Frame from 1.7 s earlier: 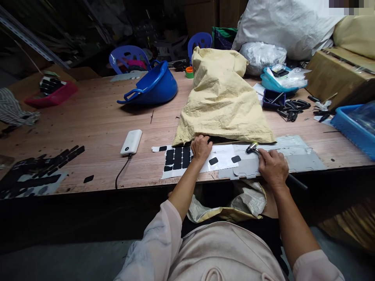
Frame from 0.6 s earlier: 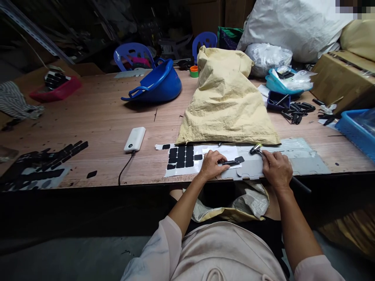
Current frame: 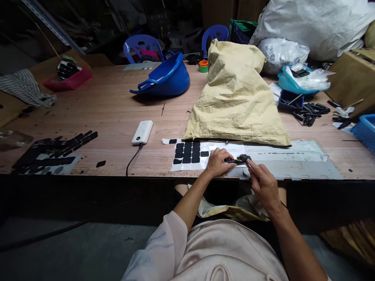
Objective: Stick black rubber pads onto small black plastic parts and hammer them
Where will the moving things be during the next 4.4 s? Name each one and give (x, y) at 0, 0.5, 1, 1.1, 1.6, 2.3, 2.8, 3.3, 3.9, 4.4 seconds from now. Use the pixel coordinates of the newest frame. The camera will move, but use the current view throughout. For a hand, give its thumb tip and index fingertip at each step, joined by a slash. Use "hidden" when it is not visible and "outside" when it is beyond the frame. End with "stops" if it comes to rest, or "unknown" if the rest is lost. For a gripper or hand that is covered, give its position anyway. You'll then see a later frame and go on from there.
small mallet with black handle: (248, 165) (249, 164) (271, 155) (271, 155) (271, 155) (270, 155) (270, 155) (270, 155) (262, 158) (243, 164)
small black plastic part: hidden hidden hidden hidden hidden hidden hidden (225, 145) (233, 159) (231, 160)
left hand: (235, 165)/(233, 161) (235, 164)/(233, 161) (232, 161)/(232, 158) (231, 161)/(232, 158) (233, 166)/(234, 164) (228, 148)/(225, 146) (230, 139)/(226, 140) (227, 148)/(227, 146) (234, 163)/(233, 159) (234, 163)/(234, 159)
right hand: (251, 170)/(245, 160) (252, 173)/(245, 159) (274, 161)/(271, 153) (275, 160)/(271, 154) (274, 160)/(271, 154) (273, 160)/(271, 154) (273, 160)/(271, 153) (274, 160)/(272, 154) (264, 164)/(261, 155) (246, 168)/(241, 159)

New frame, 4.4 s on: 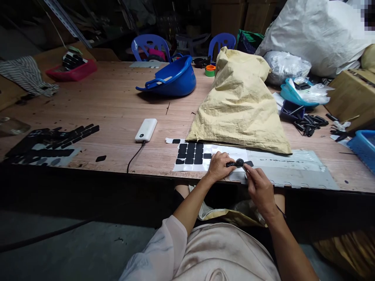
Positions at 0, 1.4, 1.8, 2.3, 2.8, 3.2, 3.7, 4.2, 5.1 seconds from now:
small mallet with black handle: (246, 169) (267, 159) (267, 160) (267, 160) (267, 160) (268, 159) (255, 167) (250, 168) (267, 162)
small black plastic part: (233, 164) (232, 185) hidden hidden hidden hidden hidden hidden hidden
left hand: (235, 167)/(235, 163) (236, 188)/(237, 180) (231, 144)/(232, 139) (238, 140)/(234, 143) (234, 147)/(232, 147) (233, 169)/(234, 165) (236, 169)/(236, 165) (235, 168)/(236, 165) (236, 172)/(236, 168)
right hand: (248, 173)/(243, 164) (271, 162)/(268, 157) (270, 162)/(268, 157) (269, 162)/(267, 157) (270, 162)/(268, 158) (270, 162)/(268, 158) (258, 170)/(253, 163) (253, 176)/(246, 164) (270, 163)/(267, 159)

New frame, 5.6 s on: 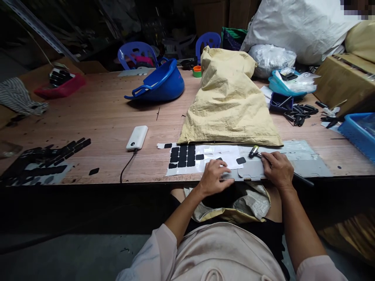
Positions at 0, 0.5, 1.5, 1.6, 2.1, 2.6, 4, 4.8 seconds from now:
small mallet with black handle: (260, 155) (260, 156) (260, 156) (256, 156) (238, 166) (249, 161) (256, 155) (255, 155)
left hand: (231, 178)/(230, 172) (218, 142)/(215, 138) (229, 166)/(229, 162) (229, 166)/(230, 162) (229, 165)/(230, 161) (229, 165)/(230, 162) (221, 155)/(222, 151) (222, 139)/(220, 142)
right hand: (263, 158)/(261, 154) (263, 158)/(261, 154) (262, 158)/(259, 154) (258, 160)/(253, 154) (243, 170)/(235, 161) (251, 165)/(246, 156) (258, 156)/(255, 152) (257, 155)/(255, 152)

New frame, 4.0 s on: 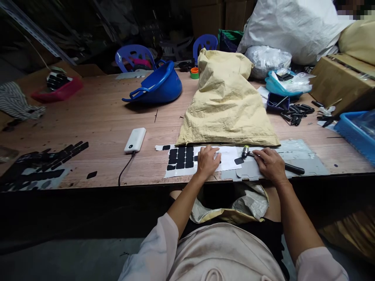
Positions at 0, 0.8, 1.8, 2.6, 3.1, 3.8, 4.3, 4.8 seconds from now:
small mallet with black handle: (254, 155) (253, 155) (243, 159) (241, 164) (250, 155) stops
left hand: (219, 155)/(220, 151) (220, 140)/(218, 143) (227, 166)/(228, 161) (226, 165)/(228, 162) (226, 166)/(227, 162) (229, 191)/(231, 183) (215, 140)/(221, 132) (233, 139)/(228, 142)
right hand: (256, 155)/(253, 152) (255, 155)/(253, 152) (247, 164)/(239, 157) (247, 169)/(238, 161) (253, 156)/(249, 152) stops

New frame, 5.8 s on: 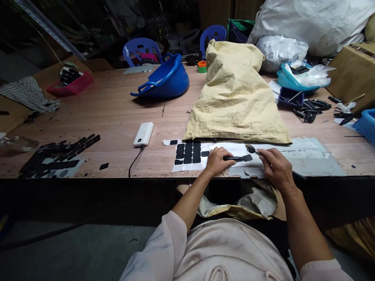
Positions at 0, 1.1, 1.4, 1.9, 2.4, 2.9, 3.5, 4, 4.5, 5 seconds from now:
small mallet with black handle: (258, 153) (260, 151) (262, 151) (261, 151) (262, 151) (261, 150) (267, 147) (243, 159) (253, 155) (263, 150)
small black plastic part: (233, 158) (234, 158) (234, 159) (238, 187) hidden hidden hidden hidden hidden hidden
left hand: (234, 162)/(233, 158) (234, 161)/(233, 158) (233, 162)/(232, 159) (242, 193)/(240, 183) (214, 138)/(211, 143) (230, 163)/(229, 160) (234, 163)/(233, 159) stops
right hand: (261, 157)/(255, 149) (265, 155)/(259, 148) (265, 151)/(261, 148) (265, 151)/(261, 148) (264, 151)/(261, 148) (265, 151)/(262, 148) (268, 151)/(263, 144) (252, 164)/(240, 156) (259, 161)/(250, 152) (266, 152)/(261, 147)

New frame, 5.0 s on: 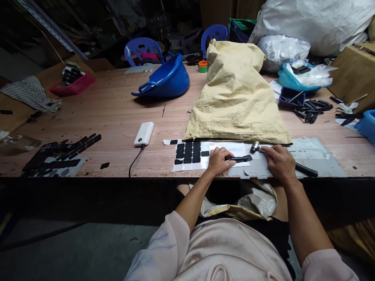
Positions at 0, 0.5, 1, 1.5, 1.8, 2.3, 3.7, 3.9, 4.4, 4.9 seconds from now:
small mallet with black handle: (262, 151) (262, 151) (262, 150) (261, 151) (261, 151) (262, 151) (256, 159) (260, 153) stops
small black plastic part: (237, 158) (240, 169) hidden hidden hidden hidden hidden hidden hidden hidden
left hand: (232, 162)/(233, 159) (235, 170)/(236, 169) (229, 160)/(230, 158) (213, 129)/(213, 129) (219, 135)/(217, 135) (234, 165)/(234, 160) (235, 164)/(237, 160) (235, 165)/(236, 160) (237, 168)/(237, 164) (235, 191)/(236, 185)
right hand: (266, 152)/(261, 148) (265, 152)/(261, 147) (265, 151)/(261, 147) (264, 152)/(261, 148) (264, 151)/(261, 148) (264, 151)/(261, 148) (262, 165)/(251, 156) (265, 156)/(258, 150) (264, 152)/(260, 149) (264, 152)/(261, 149)

